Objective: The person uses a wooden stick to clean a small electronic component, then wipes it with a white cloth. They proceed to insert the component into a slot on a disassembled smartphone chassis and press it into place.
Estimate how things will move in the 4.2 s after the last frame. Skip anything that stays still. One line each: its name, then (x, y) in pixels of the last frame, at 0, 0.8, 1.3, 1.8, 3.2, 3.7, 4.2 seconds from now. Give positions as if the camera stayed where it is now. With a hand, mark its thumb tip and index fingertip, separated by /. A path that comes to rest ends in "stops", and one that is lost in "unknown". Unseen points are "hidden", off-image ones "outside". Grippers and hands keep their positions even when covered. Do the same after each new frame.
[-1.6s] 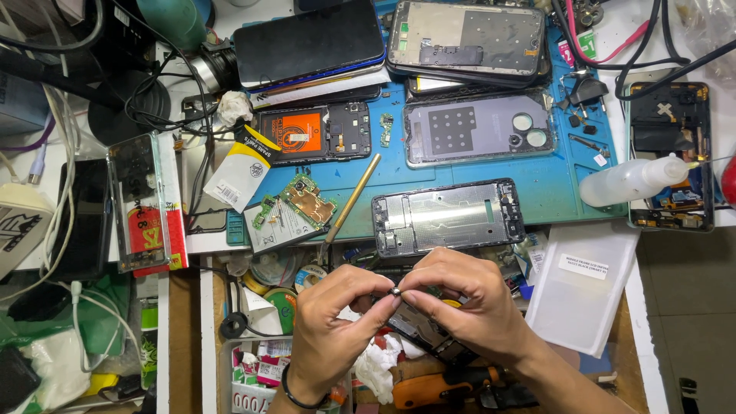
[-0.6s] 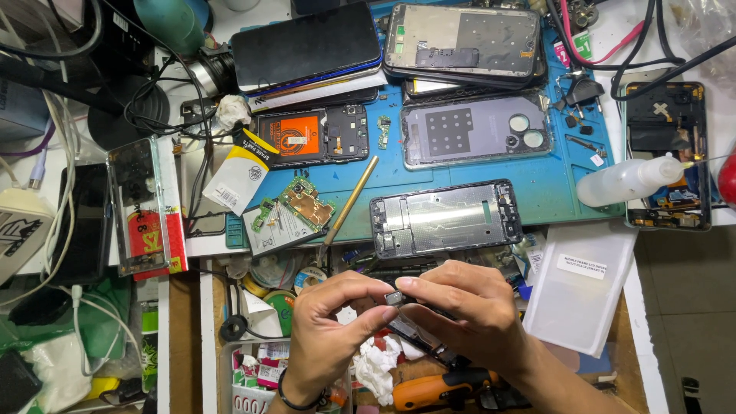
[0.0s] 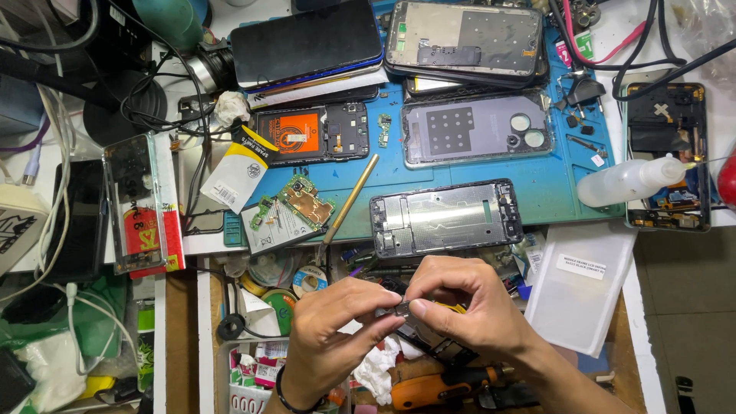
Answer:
left hand: (406, 319)/(398, 300) (396, 307)/(395, 301) (394, 313)/(394, 314) (388, 310)/(395, 306) (404, 315)/(397, 293) (402, 318)/(393, 304) (407, 322)/(397, 296)

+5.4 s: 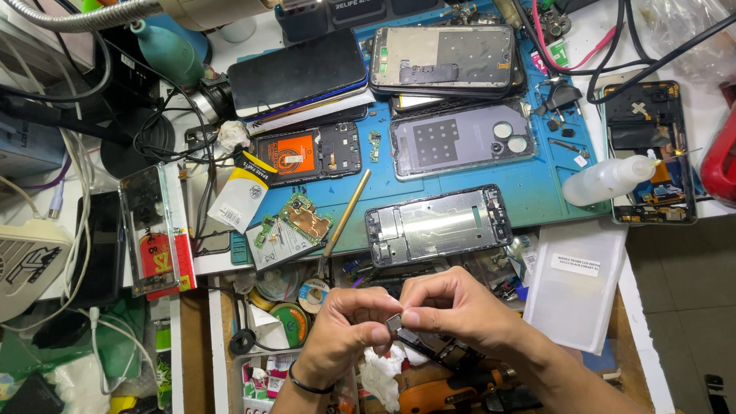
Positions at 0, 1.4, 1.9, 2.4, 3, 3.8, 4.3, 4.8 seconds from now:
small square electronic component: (394, 323) (360, 318) (360, 307) (357, 304) (357, 303) (355, 304) (335, 295) (342, 294)
left hand: (385, 335)/(399, 309) (360, 328)/(371, 305) (352, 317)/(370, 298) (349, 310)/(368, 295) (348, 308)/(368, 297) (346, 308)/(367, 298) (326, 303)/(347, 292) (340, 306)/(354, 289)
right hand: (402, 318)/(408, 329) (401, 294)/(405, 330) (393, 304)/(403, 331) (388, 306)/(397, 328) (388, 306)/(395, 329) (388, 306)/(397, 328) (414, 281)/(445, 300) (416, 276)/(445, 286)

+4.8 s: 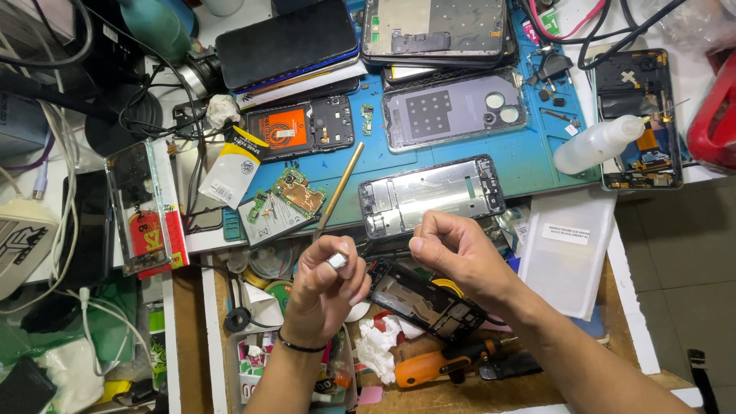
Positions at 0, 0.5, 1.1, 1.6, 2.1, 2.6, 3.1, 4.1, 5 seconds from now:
small square electronic component: (337, 261) (362, 259) (369, 259) (383, 266) (380, 272) (383, 269) (384, 272) (397, 287) (392, 284)
left hand: (335, 272)/(349, 257) (369, 262)/(363, 250) (373, 267)/(369, 253) (383, 270)/(380, 260) (383, 274)/(385, 265) (387, 274)/(390, 266) (390, 274)/(393, 264) (402, 299)/(388, 276) (396, 292)/(390, 277)
right hand: (410, 244)/(440, 253) (406, 250)/(435, 275) (400, 253)/(402, 281) (386, 264)/(382, 270) (384, 270)/(388, 276) (385, 269)/(389, 276) (386, 268)/(392, 276) (406, 289)/(397, 288) (393, 289)/(391, 290)

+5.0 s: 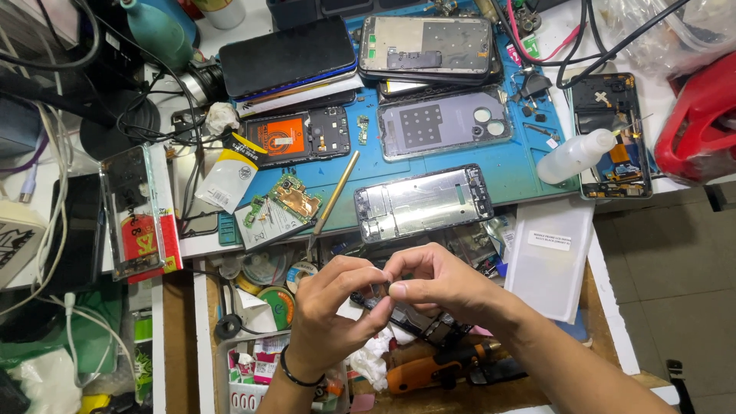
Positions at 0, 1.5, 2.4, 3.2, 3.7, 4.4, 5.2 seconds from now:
small square electronic component: (388, 285) (314, 251) (357, 283) (313, 273) (341, 268) (360, 270) (362, 279)
black phone chassis with flex cables: (414, 315) (407, 303) (414, 315) (411, 310) (380, 305) (372, 301) (371, 309)
left hand: (392, 293)/(387, 277) (309, 264)/(323, 250) (365, 292)/(355, 275) (310, 285)/(323, 264) (345, 281)/(342, 261) (367, 276)/(354, 263) (373, 280)/(354, 275)
right hand: (389, 290)/(385, 293) (400, 277)/(417, 272) (393, 264)/(416, 281) (401, 260)/(423, 277) (393, 279)/(420, 290) (381, 291)/(403, 299) (379, 295)/(406, 303)

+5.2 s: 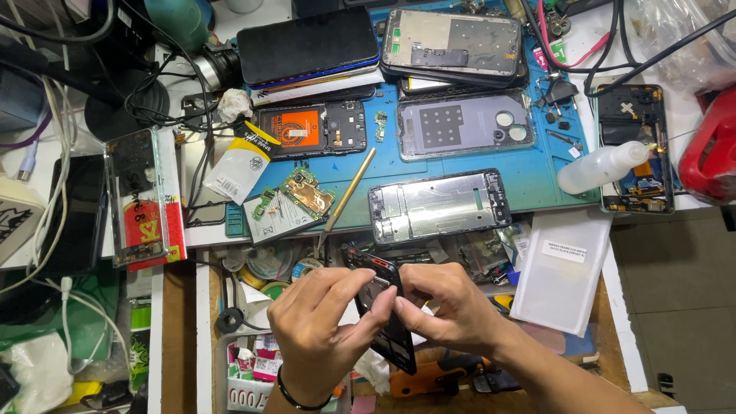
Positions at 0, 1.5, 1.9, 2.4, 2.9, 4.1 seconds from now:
small square electronic component: (381, 282) (324, 265) (333, 264) (360, 266) (369, 271) hidden
black phone chassis with flex cables: (384, 313) (428, 337) (429, 338) (426, 334) (423, 331) (420, 328)
left hand: (392, 284)/(372, 277) (315, 260)/(335, 278) (324, 257)/(337, 280) (367, 272)/(359, 275) (372, 275)/(362, 272) (376, 277)/(368, 278)
right hand: (394, 299)/(421, 309) (406, 277)/(417, 286) (407, 277)/(419, 284) (406, 275)/(419, 283) (406, 275)/(419, 284) (397, 280)/(414, 286)

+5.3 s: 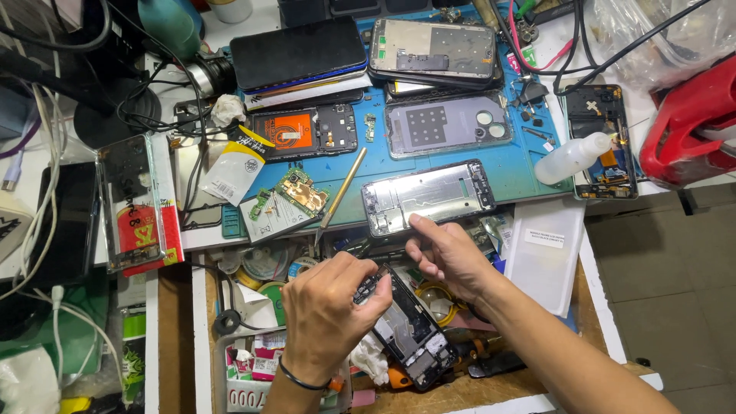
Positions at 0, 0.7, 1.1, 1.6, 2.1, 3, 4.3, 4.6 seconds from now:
phone frame with silver metal plate: (428, 198) (448, 251) (421, 337) (435, 322) (432, 308) (422, 289) (423, 317) (427, 314)
left hand: (383, 273)/(372, 277) (368, 272)/(362, 271) (366, 269)/(359, 264) (372, 268)/(367, 265) (360, 261)/(357, 256) (386, 258)/(373, 256) (394, 269)/(387, 260) (392, 268)/(385, 258)
right hand: (409, 217)/(417, 250) (461, 266)/(471, 308) (445, 341)/(476, 349) (448, 304)/(401, 281) (417, 237)/(361, 284) (414, 253)/(372, 250) (396, 285)/(365, 277) (397, 279)/(367, 267)

